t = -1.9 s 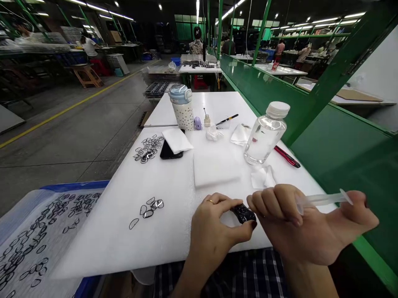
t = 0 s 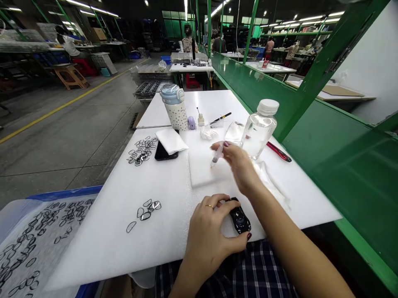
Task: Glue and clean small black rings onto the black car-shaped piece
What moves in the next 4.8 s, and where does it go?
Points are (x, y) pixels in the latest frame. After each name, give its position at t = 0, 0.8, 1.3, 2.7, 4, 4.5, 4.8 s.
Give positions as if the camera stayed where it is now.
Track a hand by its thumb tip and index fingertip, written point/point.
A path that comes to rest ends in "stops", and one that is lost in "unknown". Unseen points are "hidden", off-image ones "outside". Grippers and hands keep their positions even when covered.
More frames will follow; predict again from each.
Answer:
black car-shaped piece: (239, 217) (232, 206) (232, 206) (232, 206) (232, 207) (233, 207) (234, 210)
white wiping cloth: (271, 180) (277, 190) (289, 191) (254, 205) (249, 207) (254, 206) (253, 209)
small black ring: hidden (146, 213) hidden (229, 222) (229, 204) hidden hidden
left hand: (241, 232)/(241, 204) (152, 207)/(157, 200) (163, 217)/(176, 212) (228, 219)/(230, 214) (230, 211)/(231, 196) (235, 225)/(233, 193) (239, 225)/(231, 194)
right hand: (228, 138)/(215, 146) (276, 165)/(280, 172) (296, 167)/(296, 170) (262, 216)/(255, 210) (240, 207)/(240, 210) (247, 206)/(244, 210) (243, 207)/(242, 208)

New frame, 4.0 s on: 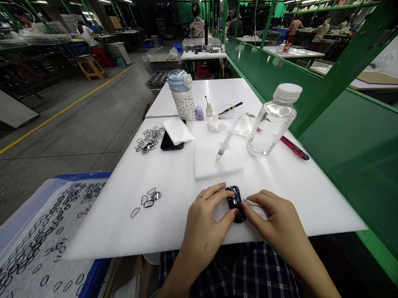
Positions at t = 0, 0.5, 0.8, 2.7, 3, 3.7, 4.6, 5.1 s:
clear glue syringe: (224, 147) (224, 147) (224, 147) (224, 147) (224, 147) (224, 147) (247, 168) (290, 187)
black car-shaped piece: hidden hidden hidden (317, 120) hidden hidden (239, 206) (238, 203)
white wiping cloth: (254, 206) (260, 206) (258, 208) (279, 170) stops
left hand: (233, 209)/(236, 192) (238, 223)/(237, 190) (242, 223)/(235, 191) unknown
right hand: (244, 205)/(244, 208) (253, 205)/(248, 209) (247, 205)/(247, 206) (316, 122)/(317, 119) unknown

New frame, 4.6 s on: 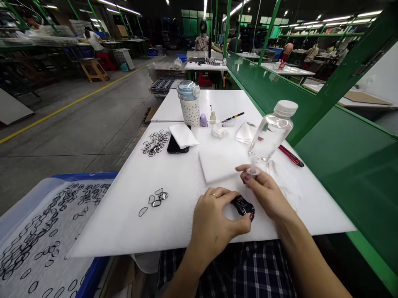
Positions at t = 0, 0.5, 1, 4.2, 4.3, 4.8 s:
clear glue syringe: (251, 171) (289, 187) (286, 191) (241, 158) stops
white wiping cloth: (285, 184) (285, 184) (285, 184) (306, 154) (334, 136) (331, 115)
clear bottle with white cap: (272, 133) (272, 133) (272, 133) (309, 127) (301, 132) (281, 136)
small black ring: hidden hidden hidden (196, 211) (202, 212) (223, 204)
left hand: (246, 217)/(244, 198) (248, 213)/(246, 201) (247, 213)/(245, 200) (194, 213)/(200, 213) (202, 214)/(206, 210) (223, 203)/(225, 198)
right hand: (257, 173)/(247, 170) (329, 174)/(286, 203) (333, 180)/(284, 206) (341, 126)/(328, 127) (346, 117)/(338, 115) (367, 77)/(351, 101)

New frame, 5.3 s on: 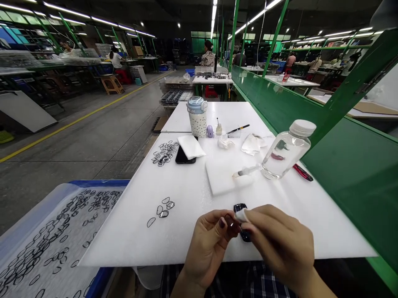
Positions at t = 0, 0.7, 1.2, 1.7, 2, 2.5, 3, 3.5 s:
white wiping cloth: (243, 216) (245, 219) (256, 259) (260, 264) (258, 248) (318, 267) (261, 251) (280, 277)
small black ring: (232, 223) (232, 222) (233, 229) (234, 237) (231, 234) (238, 248) (244, 251) (259, 255)
left hand: (230, 221)/(231, 216) (231, 222)/(228, 217) (239, 227)/(238, 215) (237, 232)/(237, 230) (222, 212)/(219, 209) (233, 251)/(238, 239) (235, 250)/(243, 246) (259, 258)/(266, 250)
right hand: (245, 225)/(240, 220) (255, 230)/(246, 226) (237, 223)/(234, 232) (237, 230)/(244, 243) (257, 209)/(255, 220) (323, 224)/(315, 226) (249, 248)/(245, 254) (258, 251)/(257, 264)

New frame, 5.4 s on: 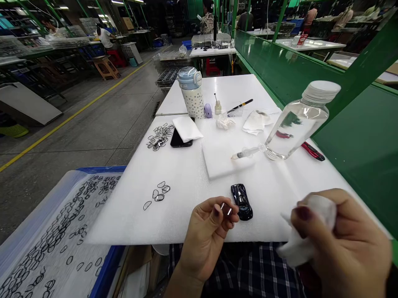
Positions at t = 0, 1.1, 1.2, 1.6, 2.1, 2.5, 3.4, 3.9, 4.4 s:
white wiping cloth: (308, 228) (285, 213) (290, 217) (263, 205) stops
small black ring: (226, 209) (230, 215) (227, 207) (233, 204) (239, 200) (239, 199) hidden hidden hidden
left hand: (221, 204)/(229, 204) (229, 212)/(228, 207) (233, 211)/(230, 206) (247, 209)/(247, 201) (238, 207)/(241, 191) (239, 207)/(242, 191) (238, 207)/(243, 191) (236, 204)/(245, 192) (236, 202)/(243, 191)
right hand: (303, 202)/(305, 215) (279, 210)/(275, 207) (277, 207)/(274, 205) (256, 203)/(251, 206) (253, 202)/(249, 204) (253, 203)/(250, 205) (254, 204)/(251, 206) (252, 206)/(250, 205) (256, 203)/(252, 205)

